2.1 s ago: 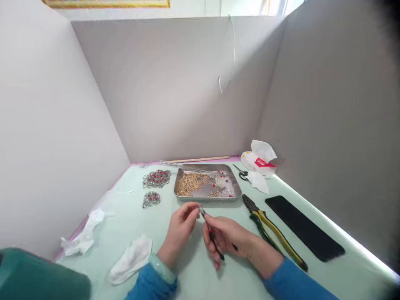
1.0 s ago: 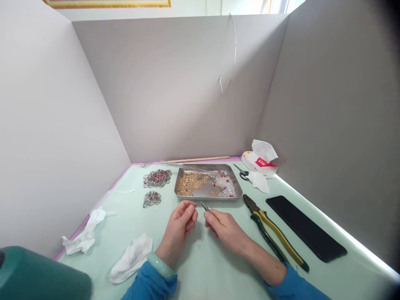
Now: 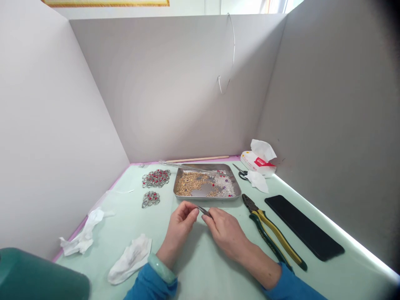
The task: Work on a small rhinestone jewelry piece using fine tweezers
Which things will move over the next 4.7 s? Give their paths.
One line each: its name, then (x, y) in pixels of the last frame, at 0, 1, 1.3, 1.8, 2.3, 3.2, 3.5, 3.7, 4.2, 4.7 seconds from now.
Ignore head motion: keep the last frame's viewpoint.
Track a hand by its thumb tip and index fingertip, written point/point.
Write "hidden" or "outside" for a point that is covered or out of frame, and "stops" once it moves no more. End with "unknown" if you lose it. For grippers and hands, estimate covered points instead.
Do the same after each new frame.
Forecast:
small black-handled needle-nose pliers: (208, 213) (208, 214) (208, 214) (208, 216) (208, 220) (240, 222) stops
small silver jewelry piece with red rhinestone: (198, 208) (198, 208) (197, 208) (198, 210) (196, 214) (202, 219) (205, 220) (205, 219) (208, 221) (208, 220)
left hand: (199, 209)/(196, 212) (198, 209)/(197, 211) (198, 208)/(199, 215) (198, 211)/(199, 214) (195, 216)/(197, 218) (201, 221)/(203, 228) (203, 221)/(206, 227) (203, 220)/(207, 224) (207, 223)/(209, 225) (205, 221)/(210, 222)
right hand: (205, 215)/(209, 224) (205, 215)/(210, 225) (205, 216)/(210, 226) (206, 217)/(209, 224) (206, 218)/(210, 220) (206, 215)/(206, 223) (207, 213)/(207, 222) (208, 211)/(208, 219) (209, 209)/(210, 216) (211, 207)/(214, 217)

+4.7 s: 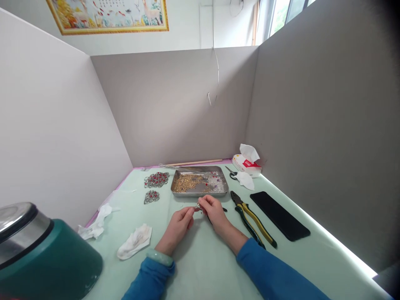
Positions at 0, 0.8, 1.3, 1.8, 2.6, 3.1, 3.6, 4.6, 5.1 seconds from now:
small silver jewelry piece with red rhinestone: (197, 208) (188, 202) (186, 201) (181, 198) (183, 198) (185, 198) (184, 198) (200, 200) (204, 199)
crumpled white tissue: (135, 241) (135, 241) (135, 241) (135, 241) (135, 241) (135, 241) (135, 241) (139, 232) (200, 225)
left hand: (194, 208)/(200, 212) (188, 207)/(190, 209) (186, 204)/(188, 207) (182, 201)/(184, 204) (184, 202)/(186, 205) (184, 201)/(185, 205) (183, 201)/(186, 205) (134, 244)/(144, 232) (194, 233)/(200, 233)
right hand: (199, 198)/(202, 206) (201, 201)/(201, 204) (206, 209)/(203, 209) (203, 212)/(201, 213) (197, 213)/(197, 215) (197, 217)/(199, 224) (198, 202)/(196, 210) (202, 198)/(204, 204) (206, 196)/(208, 202)

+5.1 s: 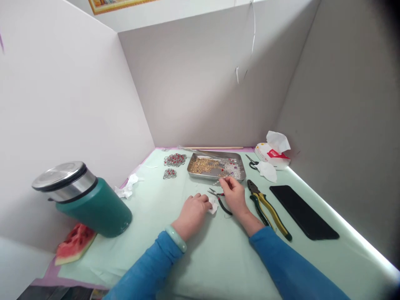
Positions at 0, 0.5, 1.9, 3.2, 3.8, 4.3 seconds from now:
small silver jewelry piece with red rhinestone: (218, 182) (215, 183) (208, 193) stops
crumpled white tissue: (212, 204) outside (171, 195) stops
left hand: (205, 209)/(211, 211) outside (207, 194)/(209, 202) (205, 190)/(208, 198) (208, 191)/(207, 201) (207, 193)/(211, 199)
right hand: (221, 180)/(222, 185) (216, 184)/(218, 188) (211, 185)/(208, 191) (213, 184)/(209, 191) (210, 187)/(208, 193) (213, 185)/(212, 193)

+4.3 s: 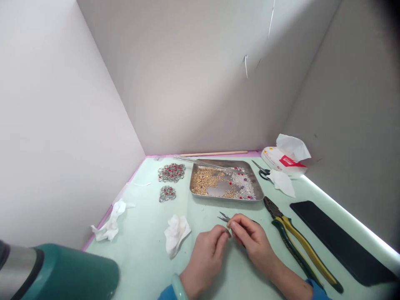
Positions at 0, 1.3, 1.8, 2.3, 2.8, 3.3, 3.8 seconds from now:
small silver jewelry piece with red rhinestone: (229, 230) (231, 235) (227, 235) (221, 230) (217, 235) (226, 233) (223, 235)
left hand: (226, 234)/(232, 240) (231, 241)/(232, 257) (228, 239)/(231, 250) (224, 234)/(227, 246) (205, 222)/(209, 228) (224, 241)/(227, 253) (224, 243)/(223, 254)
right hand: (233, 222)/(232, 231) (231, 222)/(229, 230) (227, 223)/(228, 231) (224, 226)/(227, 234) (229, 236)/(228, 239) (231, 220)/(230, 229) (225, 226)/(228, 235)

